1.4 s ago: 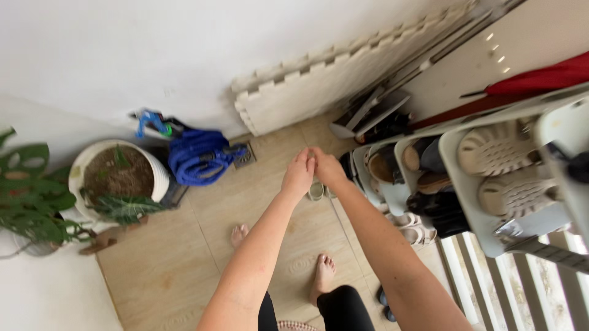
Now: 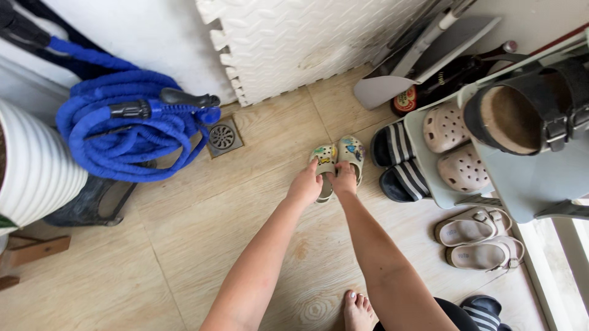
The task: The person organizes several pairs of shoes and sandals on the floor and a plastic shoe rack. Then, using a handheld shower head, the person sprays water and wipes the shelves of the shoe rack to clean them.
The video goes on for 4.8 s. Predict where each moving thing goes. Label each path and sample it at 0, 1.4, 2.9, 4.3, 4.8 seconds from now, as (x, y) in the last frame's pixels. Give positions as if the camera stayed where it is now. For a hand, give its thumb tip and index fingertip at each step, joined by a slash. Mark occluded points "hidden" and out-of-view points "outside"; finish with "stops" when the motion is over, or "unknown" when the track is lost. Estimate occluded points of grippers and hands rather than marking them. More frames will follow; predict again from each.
pair of small cream clogs with charms: (337, 164) (150, 206) (159, 211) stops
pair of beige perforated clogs: (456, 147) (456, 147) (413, 148) (247, 201) (157, 266)
left hand: (319, 176)/(314, 159) (158, 209)/(149, 198) (424, 173)/(434, 154) (236, 219)/(235, 175) (111, 296)/(111, 275)
right hand: (329, 174)/(337, 164) (164, 210)/(162, 201) (435, 144)/(449, 145) (234, 205)/(229, 191) (121, 276)/(103, 283)

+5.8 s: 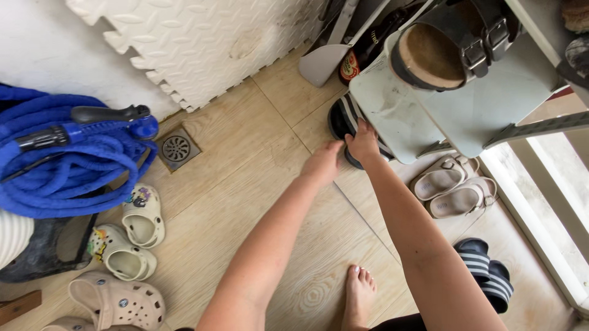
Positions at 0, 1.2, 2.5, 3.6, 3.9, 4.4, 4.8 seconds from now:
pair of small cream clogs with charms: (132, 234) (132, 234) outside hidden hidden hidden hidden
pair of black slides with white stripes: (352, 125) (224, 192) (72, 315) (138, 257) stops
pair of black buckle sandals: (451, 46) (451, 46) hidden (425, 65) (416, 77) (428, 93) (429, 148)
left hand: (337, 162)/(340, 145) (239, 199)/(233, 181) (80, 311)/(63, 316) (423, 70)/(392, 54) (408, 86)/(379, 63) (418, 65)/(390, 74) (433, 126)/(405, 128)
right hand: (348, 137)/(363, 119) (239, 194)/(237, 186) (121, 301)/(119, 307) (474, 75)/(467, 89) (465, 60)/(447, 73) (467, 90)/(457, 94) (456, 169)/(454, 153)

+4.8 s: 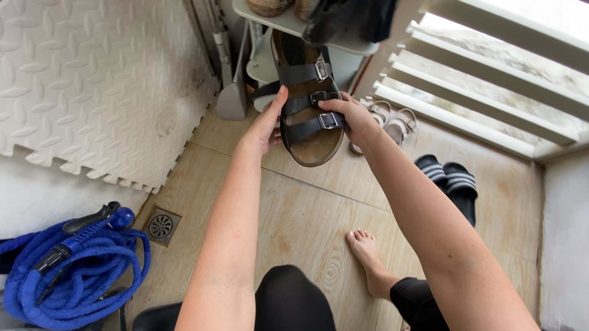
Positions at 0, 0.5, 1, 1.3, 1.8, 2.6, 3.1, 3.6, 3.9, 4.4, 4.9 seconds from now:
pair of black slides with white stripes: (449, 186) (449, 186) (449, 186) (495, 203) (537, 238) (526, 250) stops
pair of black buckle sandals: (308, 101) (360, 173) (412, 184) (441, 185) (483, 178) (504, 194) stops
pair of beige buckle sandals: (390, 123) (390, 123) (390, 123) (390, 123) (390, 123) (398, 120) (457, 149) (479, 151) stops
pair of black flats with square buckles: (350, 20) (350, 20) (350, 20) (350, 20) (350, 20) (350, 20) (350, 20) (350, 20) (350, 20) outside outside
left hand: (281, 89)/(286, 100) (337, 173)/(337, 177) (421, 165)/(416, 156) (455, 167)/(447, 156) (467, 166)/(460, 155) (387, 139)/(379, 128) (427, 147)/(419, 135) (400, 134)/(391, 123) (344, 91)/(339, 85) (361, 14)/(354, 0) outside
right hand: (322, 103)/(322, 94) (395, 178)/(377, 154) (425, 189)/(441, 177) (456, 193)/(481, 188) (493, 187)/(525, 186) (373, 137)/(378, 126) (453, 155)/(458, 154) (394, 133)/(392, 132) (356, 94)/(356, 96) outside outside

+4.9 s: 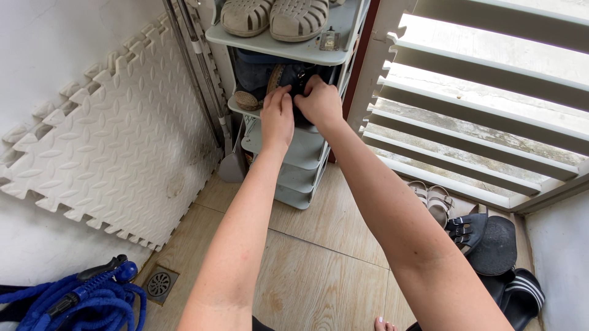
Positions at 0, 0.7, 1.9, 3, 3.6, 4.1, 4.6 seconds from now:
pair of black flats with square buckles: (306, 92) (299, 110) (297, 121) (373, 181) (375, 212) (377, 187) (381, 186)
left hand: (286, 93)/(289, 86) (291, 97)/(284, 101) (264, 102)/(259, 71) (322, 169)/(324, 169) (358, 202)/(345, 190) (370, 196)/(362, 186) (338, 170)/(337, 167)
right hand: (299, 96)/(309, 91) (293, 115)/(315, 91) (294, 120)/(325, 86) (388, 190)/(370, 163) (394, 203)/(393, 202) (382, 190)/(394, 180) (341, 173)/(341, 174)

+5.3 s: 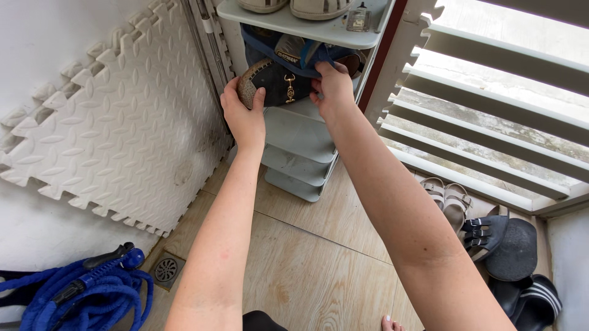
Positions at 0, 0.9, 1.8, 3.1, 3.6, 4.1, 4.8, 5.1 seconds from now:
pair of blue Batman slides: (290, 51) (293, 55) (290, 125) (540, 304) (568, 319) stops
pair of black espadrilles with gold chains: (274, 85) (284, 96) (318, 112) outside outside stops
pair of brown flip-flops: hidden hidden hidden hidden hidden (333, 39) (302, 42) (302, 43)
left hand: (261, 87)/(239, 77) (260, 64)/(255, 66) (275, 143)/(266, 128) (492, 306)/(485, 297) (511, 264)/(507, 252) (371, 133)/(369, 131) (295, 96)/(292, 80) (295, 104)/(291, 79)
right hand: (318, 61)/(326, 60) (330, 63)/(326, 65) (327, 113)/(322, 103) (548, 321)/(556, 316) (516, 261)/(517, 259) (390, 130)/(388, 127) (320, 46)/(355, 24) (320, 38)/(347, 26)

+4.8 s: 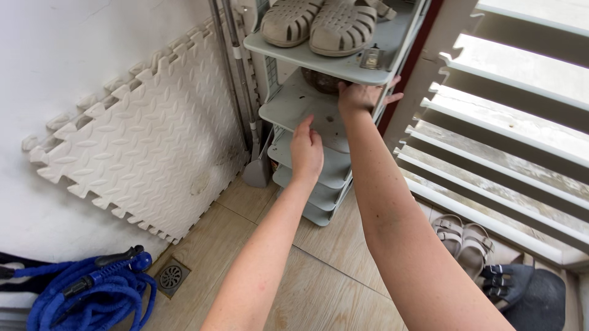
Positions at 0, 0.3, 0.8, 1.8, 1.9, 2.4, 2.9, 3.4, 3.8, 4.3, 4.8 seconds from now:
pair of brown flip-flops: (324, 81) (324, 82) (322, 79) (305, 91) (303, 112) (420, 205) (433, 258) (437, 216) (437, 216) hidden hidden
small metal latch: (372, 58) (372, 58) (372, 58) (372, 58) (372, 58) (372, 58) (372, 58) (372, 58) (372, 58) (385, 59) (402, 61)
left hand: (312, 131)/(311, 116) (312, 138)/(311, 115) (313, 142)/(310, 119) (308, 99)/(313, 105) (307, 111)/(310, 111) (415, 219)/(402, 205) (426, 262)/(416, 260) (405, 226)/(403, 223) (363, 163)/(360, 168) (316, 62)/(312, 28) (361, 87)/(358, 90)
right hand: (340, 86)/(375, 69) (341, 79)/(368, 69) (342, 70)/(370, 58) (320, 142)/(319, 108) (316, 152)/(318, 120) (447, 235)/(442, 185) (435, 267)/(445, 261) (413, 233)/(416, 232) (369, 176)/(364, 182) (374, 44)/(388, 7) (391, 60)/(399, 46)

